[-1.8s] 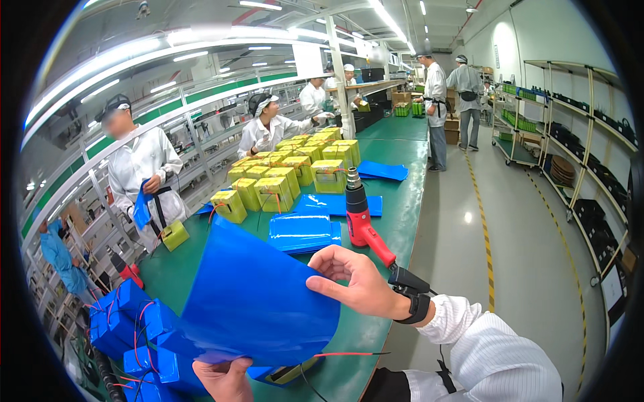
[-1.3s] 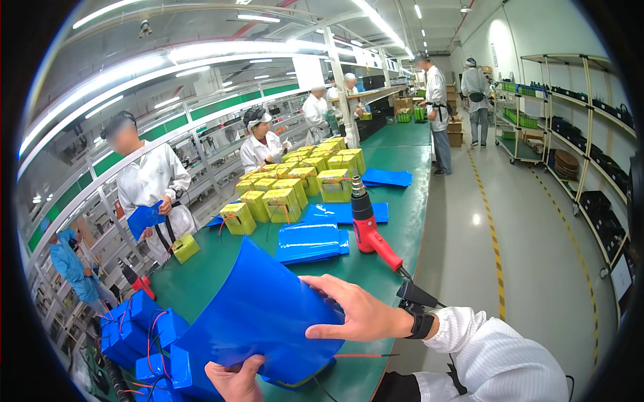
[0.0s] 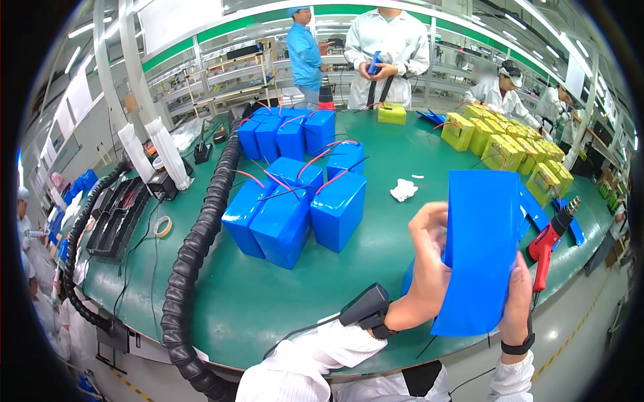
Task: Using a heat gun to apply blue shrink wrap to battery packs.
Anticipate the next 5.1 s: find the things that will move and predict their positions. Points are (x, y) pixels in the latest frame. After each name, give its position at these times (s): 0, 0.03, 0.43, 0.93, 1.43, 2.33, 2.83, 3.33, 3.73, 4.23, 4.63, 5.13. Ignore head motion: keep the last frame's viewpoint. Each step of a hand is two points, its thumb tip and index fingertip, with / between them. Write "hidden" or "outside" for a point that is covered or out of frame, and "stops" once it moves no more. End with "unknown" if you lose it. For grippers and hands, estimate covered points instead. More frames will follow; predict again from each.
blue shrink wrap sleeve: (481, 251) (483, 250) (514, 239) (486, 256) (485, 310) (537, 345) (529, 324) (530, 284) (511, 268) (502, 241) (487, 234) (479, 237)
left hand: (481, 243)/(452, 216) (478, 242)/(450, 218) (473, 252)/(467, 241) (475, 303)/(490, 271) (434, 331)/(453, 309) (456, 316)/(486, 306) (505, 296)/(513, 284) (463, 255)/(475, 246) (467, 249)/(480, 215) (483, 275)/(478, 184) (462, 220)/(458, 178) (453, 193)/(463, 181)
right hand: (521, 266)/(501, 244) (524, 266)/(509, 242) (536, 268)/(551, 241) (518, 273)/(541, 240) (557, 330)/(534, 298) (558, 365)/(562, 348) (567, 345)/(565, 326) (565, 283)/(555, 272) (546, 243)/(532, 249) (509, 187)/(489, 212) (494, 169)/(474, 198) (483, 161)/(466, 196)

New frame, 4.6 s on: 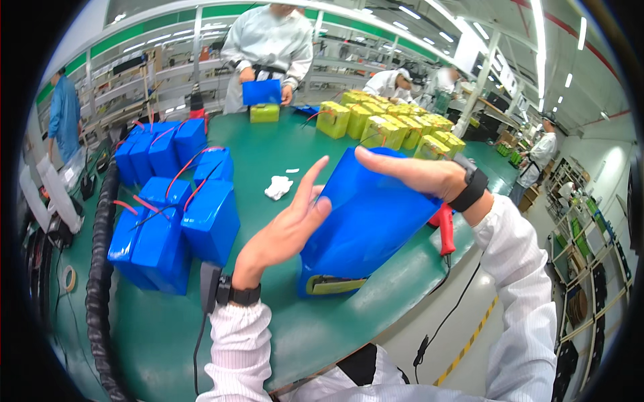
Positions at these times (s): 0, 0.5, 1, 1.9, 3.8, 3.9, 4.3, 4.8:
blue shrink wrap sleeve: (367, 216) (359, 221) (359, 226) (363, 218) (315, 219) (315, 219) (315, 220) (337, 222)
blue and yellow battery pack with wires: (332, 281) (332, 281) (332, 281) (332, 281) (340, 286) (341, 286) (340, 288) (346, 288)
left hand: (335, 207)/(326, 164) (319, 182)/(333, 166) (312, 187)/(327, 176) (329, 244)/(310, 204) (308, 290)/(305, 267) (307, 290)/(305, 267) (309, 292)/(301, 264) (321, 292)/(308, 249)
right hand: (360, 148)/(346, 182) (347, 142)/(337, 182) (337, 144)/(357, 176) (447, 203)/(438, 153) (355, 282)/(365, 242) (356, 282)/(365, 242) (352, 281)/(366, 245) (361, 284)/(363, 258)

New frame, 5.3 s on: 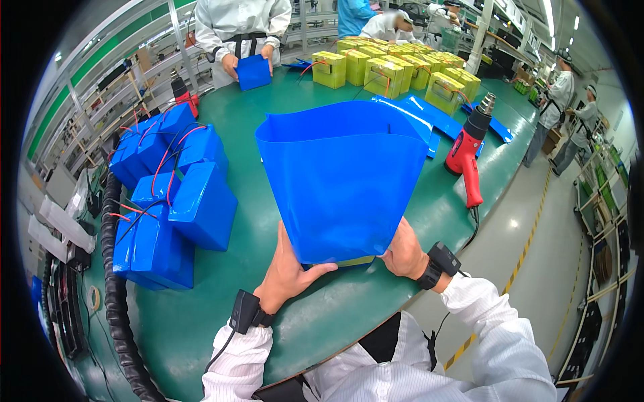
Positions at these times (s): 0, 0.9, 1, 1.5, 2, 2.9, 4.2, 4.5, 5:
blue shrink wrap sleeve: (342, 186) (348, 199) (349, 209) (335, 220) (328, 218) (323, 192) (326, 190) (339, 213) (380, 227)
blue and yellow battery pack with wires: (350, 262) (345, 219) (344, 215) (336, 223) (333, 223) (329, 200) (333, 198) (342, 217) (378, 229)
left hand: (333, 269)/(306, 216) (339, 262)/(294, 206) (339, 271)/(299, 214) (332, 271)/(300, 218) (328, 263)/(304, 218) (318, 217)/(294, 188) (317, 226)/(291, 196) (368, 268)/(317, 242) (358, 286)/(352, 275)
right hand: (370, 251)/(373, 218) (353, 263)/(356, 218) (355, 271)/(353, 233) (355, 272)/(359, 201) (345, 263)/(360, 197) (335, 187)/(338, 181) (345, 224)/(357, 175) (378, 234)/(367, 190) (417, 215)/(417, 203)

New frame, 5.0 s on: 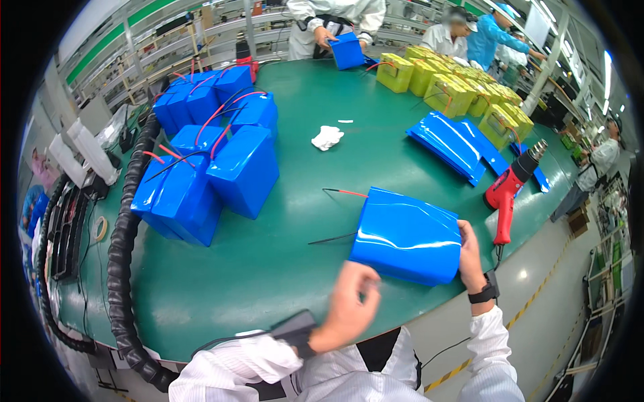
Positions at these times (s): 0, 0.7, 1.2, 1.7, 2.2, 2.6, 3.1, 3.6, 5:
blue shrink wrap sleeve: (408, 237) (396, 236) (365, 242) (339, 244) stops
blue and yellow battery pack with wires: (408, 239) (394, 239) (366, 244) (340, 246) stops
red heat gun: (508, 189) (508, 189) (508, 189) (508, 189) (515, 188) (541, 239) (544, 282) (532, 288) (515, 287)
left hand: (375, 288)/(373, 276) (356, 267)/(352, 252) (312, 273)/(309, 266) (308, 277)/(306, 265) (278, 217)/(302, 225) (295, 201)/(310, 207) (309, 207)/(318, 209) (317, 223)/(320, 214) (315, 224)/(314, 219)
right hand: (445, 236)/(449, 224) (409, 287)/(422, 264) (384, 300)/(411, 260) (496, 244)/(497, 242) (507, 202)/(489, 212) (527, 258)/(518, 261) (519, 297)/(521, 295) (508, 306)/(521, 297) (495, 309)/(510, 295)

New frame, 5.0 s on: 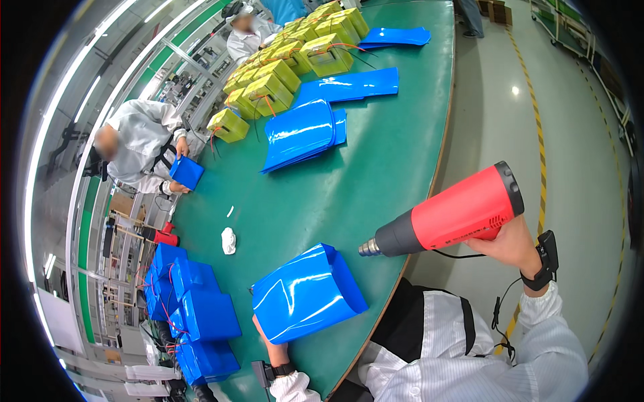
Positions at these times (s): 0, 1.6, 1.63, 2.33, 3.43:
red heat gun: (453, 216) (479, 253) (478, 250) (466, 227) (425, 185)
right hand: (468, 239)/(473, 207) (498, 271)/(497, 249) (497, 270)/(496, 248) (490, 251)/(488, 226) (448, 210)/(448, 173)

